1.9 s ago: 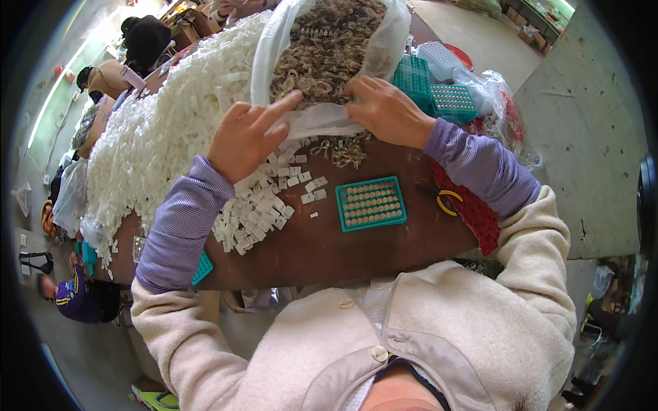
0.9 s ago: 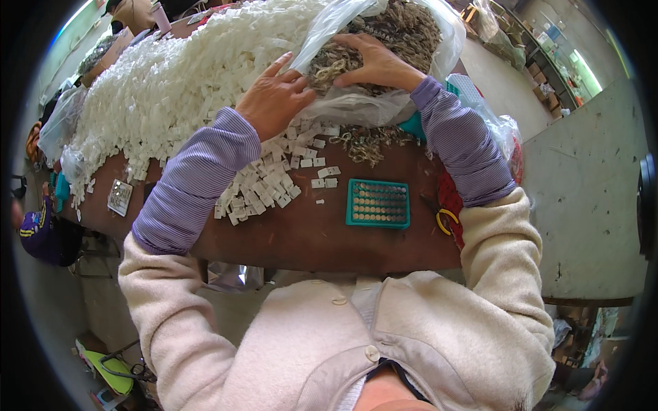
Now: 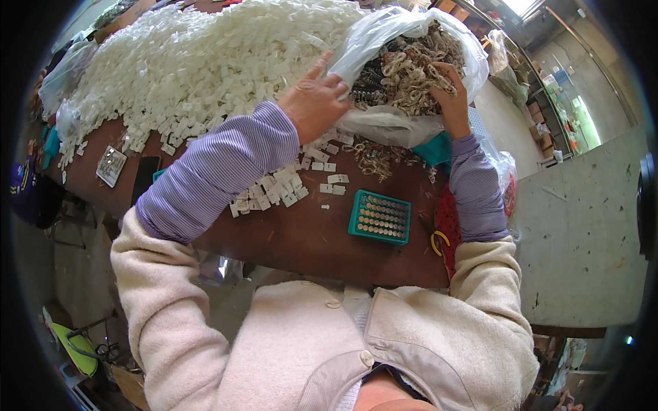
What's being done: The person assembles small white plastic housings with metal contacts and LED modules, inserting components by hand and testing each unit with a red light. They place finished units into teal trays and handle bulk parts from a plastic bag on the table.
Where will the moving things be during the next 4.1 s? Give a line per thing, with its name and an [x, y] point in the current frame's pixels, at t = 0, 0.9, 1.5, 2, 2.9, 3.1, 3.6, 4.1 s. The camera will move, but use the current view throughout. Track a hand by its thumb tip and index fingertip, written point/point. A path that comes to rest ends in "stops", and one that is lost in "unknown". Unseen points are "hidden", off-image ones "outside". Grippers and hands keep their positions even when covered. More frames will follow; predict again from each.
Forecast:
white plastic bag of metal parts: [403, 77] [419, 89] [412, 88] stops
large bunch of wired metal strips: [416, 72] [437, 77] [439, 78] [448, 54] [481, 76] [497, 89] hidden hidden
metal contact strip with wires: hidden hidden hidden [403, 18] [381, 13] [401, 40] [410, 38] [410, 41]
left hand: [327, 110]/[339, 102] [393, 80]/[381, 75] [392, 56]/[392, 40] [400, 29]/[389, 21] [366, 27]/[362, 22] [391, 54]/[380, 36] [400, 44]/[390, 28] [399, 31]/[400, 26]
right hand: [429, 89]/[426, 64] [477, 96]/[467, 84] [467, 96]/[458, 83] [475, 64]/[472, 45] [494, 64]/[499, 42] [512, 76]/[517, 53] [546, 74]/[546, 54] [548, 138]/[550, 115]

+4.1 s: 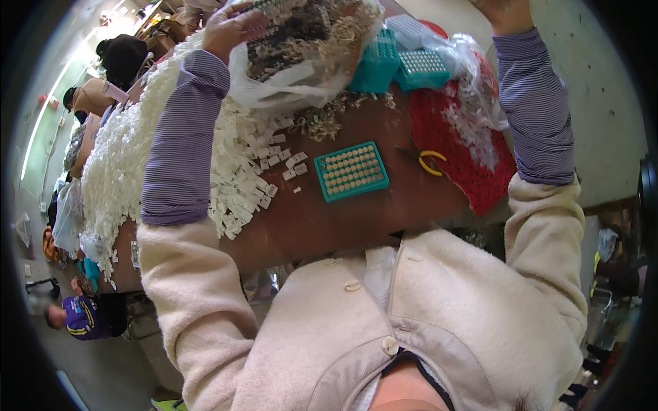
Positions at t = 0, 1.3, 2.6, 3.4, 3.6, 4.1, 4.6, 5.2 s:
white plastic bag of metal parts: [303, 49] [303, 49] [303, 49] [293, 59] [292, 57] stops
metal contact strip with wires: [272, 10] [271, 31] hidden hidden hidden hidden hidden hidden
small bunch of wired metal strips: hidden hidden [289, 20] [277, 37] [289, 29] [294, 24] [285, 31] [313, 31]
left hand: [254, 12]/[256, 6] [250, 31]/[253, 19] [256, 49]/[253, 49] [259, 46]/[257, 48] [268, 51]/[268, 53] [272, 52]/[259, 42] [271, 57]/[270, 52] [260, 55]/[252, 51]
right hand: outside [272, 40]/[278, 25] outside [262, 20]/[257, 17] [278, 4]/[270, 11] [287, 3]/[277, 10] [278, 17]/[275, 26] outside

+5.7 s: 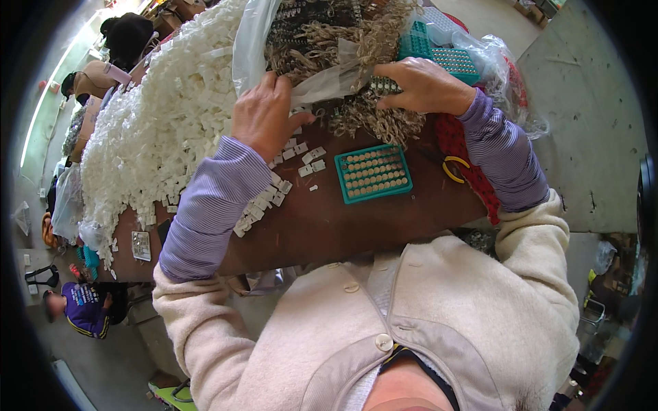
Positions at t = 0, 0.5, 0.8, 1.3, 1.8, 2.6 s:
white plastic bag of metal parts: [314, 43] [325, 36] [326, 40] [340, 29] stops
small bunch of wired metal strips: [382, 80] [415, 94] [430, 91] [433, 93] [424, 88] [424, 88]
small bunch of wired metal strips: hidden hidden hidden hidden [389, 8] outside
left hand: [309, 105]/[286, 86] [357, 68]/[359, 19] [344, 51]/[338, 17] [387, 65]/[391, 31] [384, 15]/outside outside
right hand: [382, 103]/[381, 73] [399, 111]/[397, 87] [414, 104]/[407, 75] [412, 101]/[410, 77] [402, 94]/[411, 65] [424, 70]/[417, 56]

